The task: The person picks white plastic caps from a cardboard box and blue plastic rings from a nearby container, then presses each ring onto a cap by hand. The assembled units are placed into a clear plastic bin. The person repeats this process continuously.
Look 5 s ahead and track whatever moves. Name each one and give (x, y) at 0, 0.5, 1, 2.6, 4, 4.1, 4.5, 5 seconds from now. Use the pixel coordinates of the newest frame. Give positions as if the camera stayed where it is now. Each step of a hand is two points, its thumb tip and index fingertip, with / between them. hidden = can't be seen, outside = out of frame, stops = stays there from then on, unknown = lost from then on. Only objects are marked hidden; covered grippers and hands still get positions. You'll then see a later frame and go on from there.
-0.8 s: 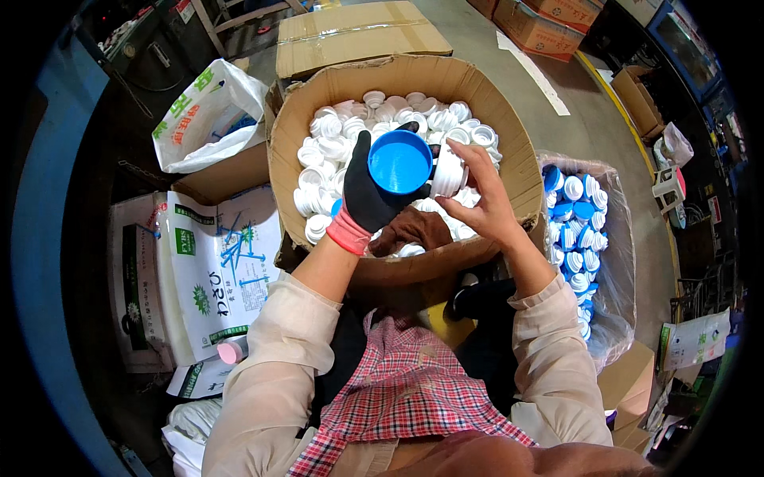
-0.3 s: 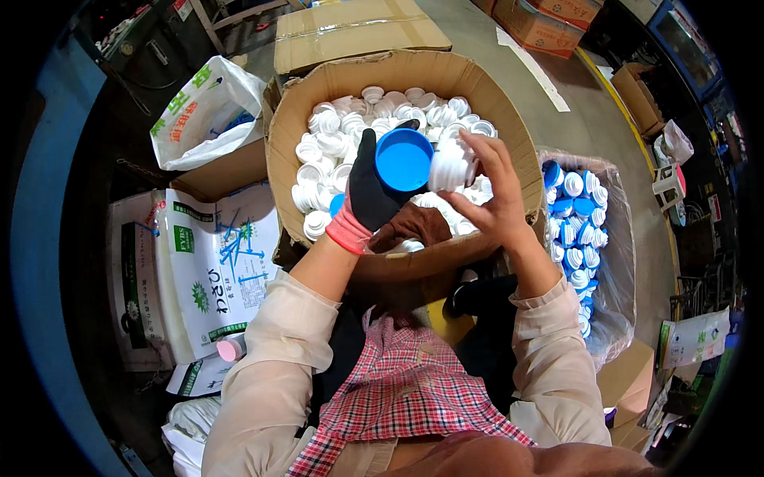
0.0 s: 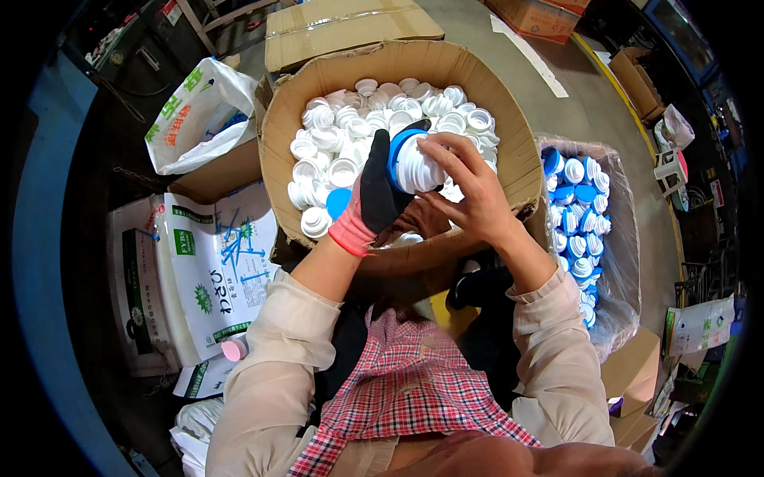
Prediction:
blue plastic ring lid: (400, 156) (402, 155) (431, 137) hidden hidden hidden hidden hidden
white plastic cap: (420, 163) (418, 164) (430, 154) (567, 244) hidden hidden hidden hidden
blue plastic ring lid: (339, 203) (339, 203) (339, 203) (339, 203) (369, 134) (362, 134) (392, 157) (397, 151)
white plastic cap: hidden hidden hidden hidden hidden hidden (430, 154) (433, 192)
left hand: (376, 131)/(425, 129) (384, 137)/(424, 133) (423, 167)/(422, 144) (391, 135)/(393, 129) (335, 118)/(362, 105) (325, 116)/(358, 106) (348, 126)/(399, 127) (365, 124)/(399, 135)
right hand: (430, 192)/(422, 147) (432, 194)/(419, 148) (430, 185)/(440, 127) (566, 245)/(572, 234) (406, 188)/(403, 181) (401, 181)/(395, 173) (432, 176)/(435, 131) (446, 214)/(427, 185)

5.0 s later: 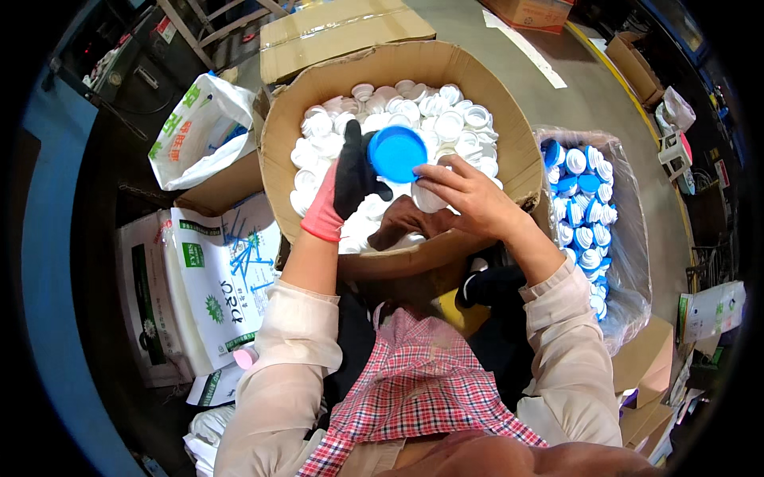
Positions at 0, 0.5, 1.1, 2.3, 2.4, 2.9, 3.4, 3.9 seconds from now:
blue plastic ring lid: (398, 154) (375, 149) (387, 161) (392, 169) (391, 169) (392, 168) (406, 158) (423, 156)
white plastic cap: (431, 192) (450, 158) (446, 156) (409, 172) (409, 172) (409, 171) (422, 172) (426, 178)
left hand: (358, 129)/(394, 138) (321, 124)/(390, 117) (340, 130)/(401, 127) (370, 140)/(418, 137) (371, 140)/(419, 137) (374, 140)/(419, 138) (430, 191)/(420, 144) (421, 185)/(415, 160)
right hand: (446, 213)/(424, 185) (467, 171)/(455, 127) (442, 189)/(445, 156) (436, 196)/(411, 175) (436, 195)/(411, 175) (434, 196)/(409, 174) (431, 189)/(432, 137) (435, 175)/(436, 154)

